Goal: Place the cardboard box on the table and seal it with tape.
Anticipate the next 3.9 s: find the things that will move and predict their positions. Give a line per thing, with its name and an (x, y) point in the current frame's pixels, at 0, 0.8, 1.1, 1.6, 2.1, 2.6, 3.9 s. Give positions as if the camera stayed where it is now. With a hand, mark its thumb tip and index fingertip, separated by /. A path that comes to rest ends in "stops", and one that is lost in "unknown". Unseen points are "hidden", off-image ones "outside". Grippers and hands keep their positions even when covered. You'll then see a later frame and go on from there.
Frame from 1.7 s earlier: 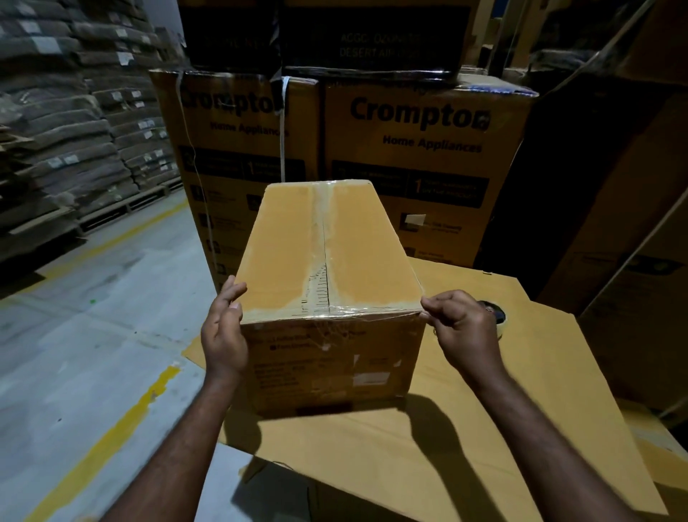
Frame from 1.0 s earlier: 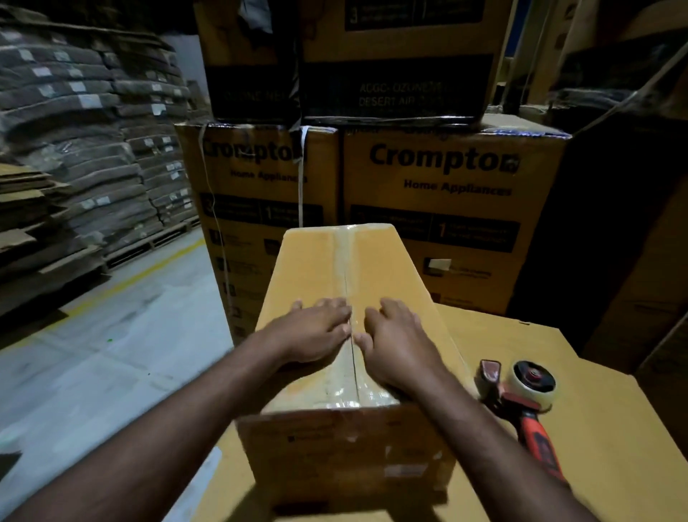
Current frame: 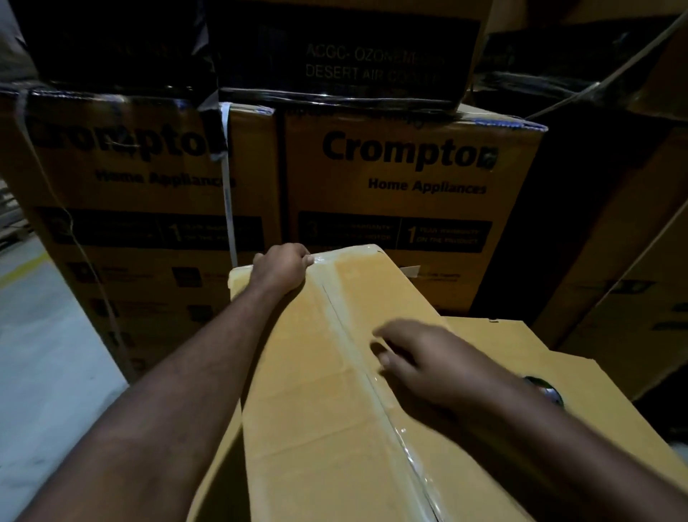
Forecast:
long brown cardboard box: (360, 404) (334, 367) (329, 369) (346, 383) (374, 441) (400, 521) outside
left hand: (312, 252)/(309, 257) (266, 257)/(275, 269) (248, 262)/(264, 274) (250, 286)/(254, 285) (250, 292)/(254, 295) (280, 464)/(243, 411) outside
right hand: (379, 352)/(368, 325) (347, 245)/(355, 248) (350, 246)/(360, 246) (319, 285)/(328, 262) (357, 425)/(368, 388) (363, 464)/(380, 414) outside

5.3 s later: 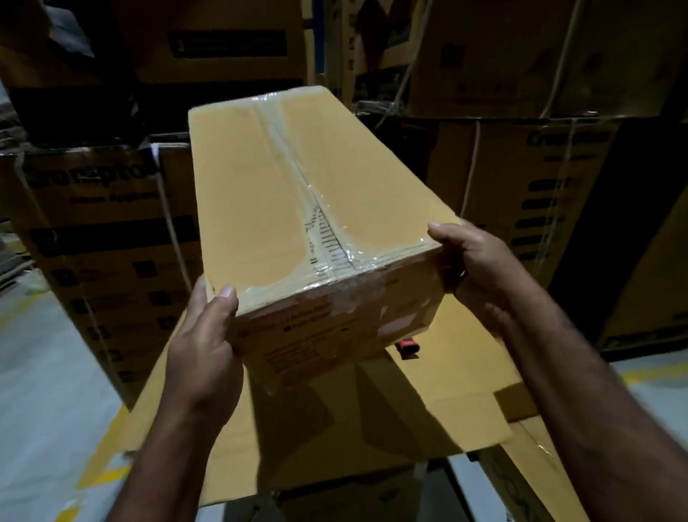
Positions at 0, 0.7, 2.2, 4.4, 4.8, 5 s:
long brown cardboard box: (317, 237) (608, 277) (642, 440) (603, 457) (585, 447) (585, 447)
left hand: (230, 280)/(223, 269) (514, 294)/(513, 267) (627, 458)/(612, 442) (634, 507)/(601, 484) (586, 476)/(552, 457) (522, 480)/(494, 474)
right hand: (429, 228)/(429, 229) outside outside (675, 490)/(673, 487) (596, 460)/(589, 451) (530, 458)/(518, 444)

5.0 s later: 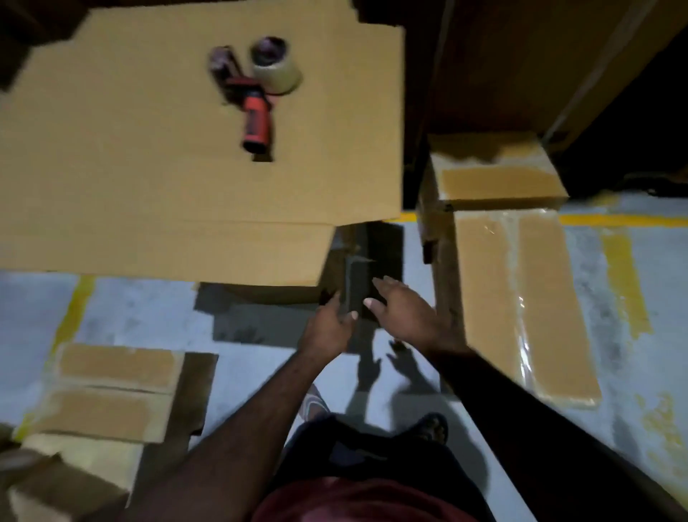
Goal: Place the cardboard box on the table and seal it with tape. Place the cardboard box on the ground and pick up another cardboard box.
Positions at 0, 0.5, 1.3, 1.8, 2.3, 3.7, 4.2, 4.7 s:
small white-topped cardboard box: hidden outside outside outside outside outside (52, 117) (48, 122)
left hand: (354, 313)/(340, 300) (92, 357)/(87, 349) outside outside outside outside outside (28, 21)/outside
right hand: (368, 300)/(378, 281) (87, 342)/(109, 317) outside outside outside outside (86, 105)/(90, 74) (24, 192)/(17, 77)

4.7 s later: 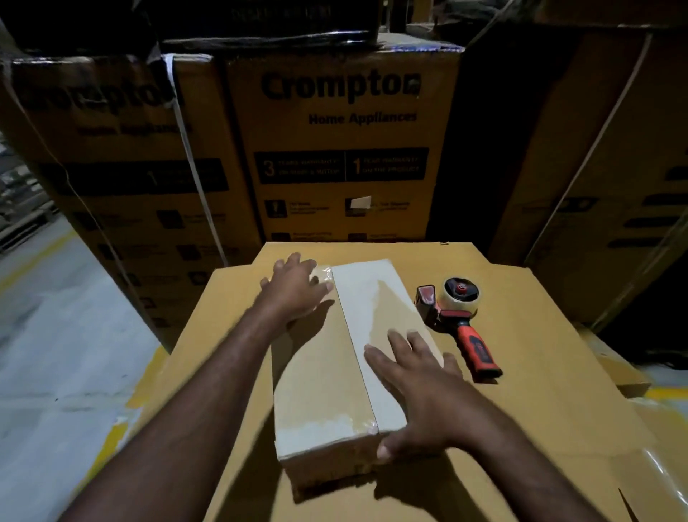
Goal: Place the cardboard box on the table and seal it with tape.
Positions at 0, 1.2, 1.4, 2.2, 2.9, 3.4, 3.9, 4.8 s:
small white-topped cardboard box: (349, 366) (360, 369) (363, 364) (355, 350) (355, 350) (355, 350) (355, 350) (359, 356)
red and black tape dispenser: (457, 317) (457, 317) (449, 309) (394, 207) (352, 229) (355, 245) (354, 242) (337, 252)
left hand: (331, 282)/(313, 261) (344, 267)/(341, 271) (341, 264)/(339, 270) (332, 188)/(355, 210) (320, 240)/(326, 240) (326, 248)/(326, 247) (322, 238)/(325, 243) (312, 262)/(316, 258)
right hand: (381, 456)/(369, 338) (412, 323)/(413, 313) (459, 327)/(481, 327) (391, 260)/(407, 230) (348, 289)/(362, 251) (351, 305)/(367, 271) (351, 303)/(364, 270) (338, 305)/(349, 271)

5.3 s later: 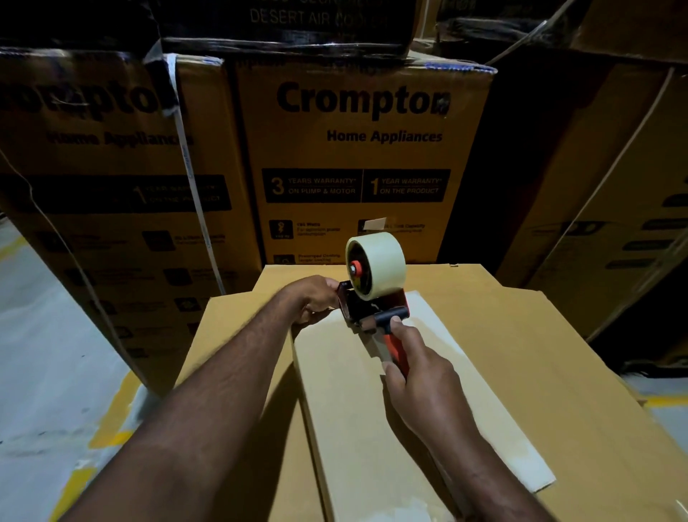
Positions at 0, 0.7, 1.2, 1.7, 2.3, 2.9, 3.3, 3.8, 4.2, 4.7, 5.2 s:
small white-topped cardboard box: (398, 409) (398, 418) (359, 366) (359, 371) (355, 369) (357, 369) (360, 378) (371, 390) (369, 391) (370, 394) (370, 397)
red and black tape dispenser: (376, 296) (385, 320) (341, 275) (354, 286) (385, 340) (389, 352) (413, 388) (430, 409) (443, 429) (458, 460) (473, 477)
left hand: (340, 307)/(348, 309) (341, 315)/(351, 310) (306, 270)/(308, 266) (318, 276)/(318, 271) (336, 316)/(342, 298) (395, 415)/(349, 372) (384, 409)/(342, 363) (390, 428)/(367, 344) (384, 429)/(372, 358) (385, 434)/(390, 376) (382, 430)/(395, 389)
right hand: (386, 356)/(394, 314) (407, 389)/(405, 338) (361, 325)/(358, 286) (374, 339)/(373, 297) (414, 409)/(411, 349) (417, 424)/(411, 361) (442, 459)/(431, 398) (462, 496)/(454, 421) outside/(471, 444) outside/(491, 485) outside/(510, 499)

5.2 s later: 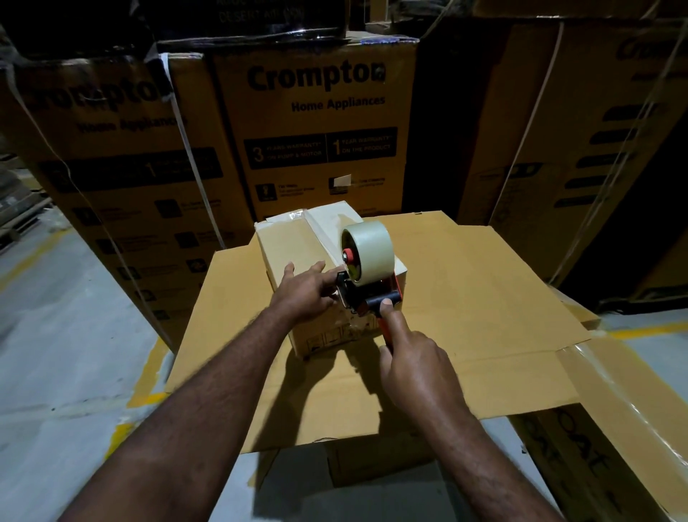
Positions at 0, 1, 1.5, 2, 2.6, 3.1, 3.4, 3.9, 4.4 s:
small white-topped cardboard box: (326, 276) (323, 271) (326, 274) (322, 270) (322, 269) (321, 257) (333, 252) (327, 253) (334, 238)
red and black tape dispenser: (369, 279) (374, 301) (369, 299) (360, 290) (403, 282) (389, 197) (360, 189) (327, 201) (307, 179)
left hand: (336, 297)/(345, 273) (333, 293)/(346, 271) (344, 295)/(345, 276) (336, 290)/(338, 273) (360, 283)/(348, 280) (359, 292)/(355, 283) (335, 290)/(342, 285) (292, 278)/(314, 265) (267, 182)/(289, 211)
right hand: (381, 336)/(390, 288) (386, 363)/(400, 315) (379, 357)/(388, 313) (365, 347)/(369, 309) (416, 324)/(415, 282) (395, 240)/(409, 198) (371, 230)/(382, 192) (339, 238)/(346, 205) (324, 228)/(330, 186)

